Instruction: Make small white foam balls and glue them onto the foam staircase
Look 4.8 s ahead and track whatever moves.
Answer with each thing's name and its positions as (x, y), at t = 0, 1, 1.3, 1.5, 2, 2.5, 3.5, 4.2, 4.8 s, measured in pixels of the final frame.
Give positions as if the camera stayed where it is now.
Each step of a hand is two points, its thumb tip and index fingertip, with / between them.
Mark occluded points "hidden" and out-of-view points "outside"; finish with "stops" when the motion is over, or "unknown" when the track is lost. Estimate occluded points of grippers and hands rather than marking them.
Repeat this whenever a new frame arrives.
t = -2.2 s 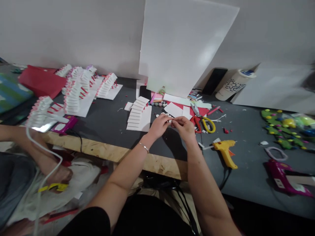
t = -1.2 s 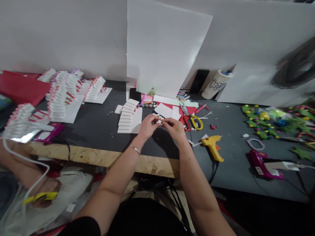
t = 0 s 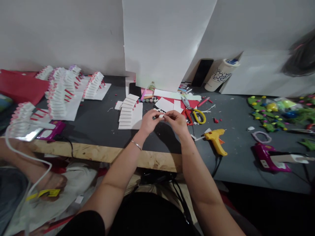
small white foam ball: (161, 116) (163, 115) (161, 114) (162, 114) (158, 110) (161, 114) (154, 117) stops
yellow hot glue gun: (215, 138) (215, 138) (215, 138) (215, 138) (214, 136) (233, 139) hidden (169, 128) (170, 129)
left hand: (164, 118)/(164, 116) (163, 116)/(166, 112) (163, 116)/(164, 113) (163, 115)/(163, 113) (159, 112)/(159, 110) (163, 114)/(163, 111) (156, 120)/(156, 116) stops
right hand: (164, 116)/(165, 116) (165, 115)/(164, 116) (164, 114)/(165, 114) (163, 112)/(167, 112) (208, 139)/(214, 134) (224, 140)/(221, 138) unknown

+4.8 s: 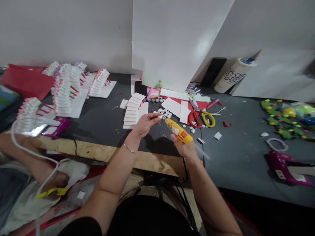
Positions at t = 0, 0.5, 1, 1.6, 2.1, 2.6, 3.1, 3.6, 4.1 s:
yellow hot glue gun: (179, 131) (179, 131) (180, 131) (180, 131) (198, 132) (227, 136) (225, 136) (221, 136) (220, 138)
left hand: (163, 120)/(163, 116) (163, 120)/(163, 116) (163, 120)/(163, 116) (162, 119)/(162, 115) (161, 119)/(161, 115) (163, 120)/(161, 116) (164, 122)/(160, 120) (165, 123)/(162, 121) (166, 123)/(164, 123)
right hand: (170, 135)/(175, 139) (170, 134)/(176, 139) (170, 135)/(175, 139) (171, 134)/(176, 139) (186, 136)/(189, 137) (214, 137)/(223, 141) (212, 136)/(222, 140) (209, 136)/(220, 140) (211, 140)/(221, 142)

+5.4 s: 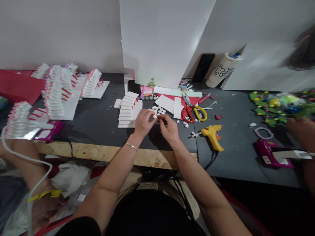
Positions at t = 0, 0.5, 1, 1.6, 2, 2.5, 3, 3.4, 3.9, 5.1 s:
small white foam ball: (155, 117) (155, 116) (155, 117) (155, 117) (155, 117) (154, 117) (154, 116) (155, 117) (155, 115) (151, 125)
left hand: (157, 117)/(155, 117) (157, 117)/(155, 116) (157, 117)/(155, 116) (157, 117)/(155, 117) (157, 118)/(155, 117) (157, 118)/(155, 117) (157, 118)/(155, 117) (157, 118)/(155, 117) (157, 117)/(155, 115) (148, 126)/(151, 127)
right hand: (160, 120)/(156, 118) (160, 121)/(156, 118) (161, 121)/(156, 118) (161, 121)/(156, 118) (160, 121)/(155, 119) (160, 121)/(155, 119) (160, 122)/(155, 119) (160, 121)/(155, 119) (160, 120)/(158, 115) (173, 114)/(170, 110)

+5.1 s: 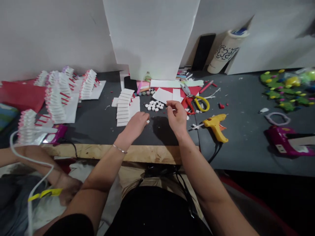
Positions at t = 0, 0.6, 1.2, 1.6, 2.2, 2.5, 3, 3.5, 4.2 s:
small white foam ball: (148, 121) (149, 122) (150, 121) (149, 122) (145, 104) hidden hidden hidden hidden
left hand: (145, 122)/(149, 123) (147, 123)/(149, 124) (147, 123)/(149, 124) (147, 123)/(149, 124) (143, 106)/(146, 105) (145, 101)/(147, 100) (144, 96)/(146, 97) (150, 111)/(150, 115) (151, 112)/(151, 117)
right hand: (169, 107)/(166, 104) (169, 107)/(166, 103) (170, 107)/(167, 103) (169, 107)/(166, 103) (170, 106)/(167, 103) (171, 105)/(167, 103) (171, 105)/(167, 102) (170, 108)/(169, 104) (177, 107)/(177, 107)

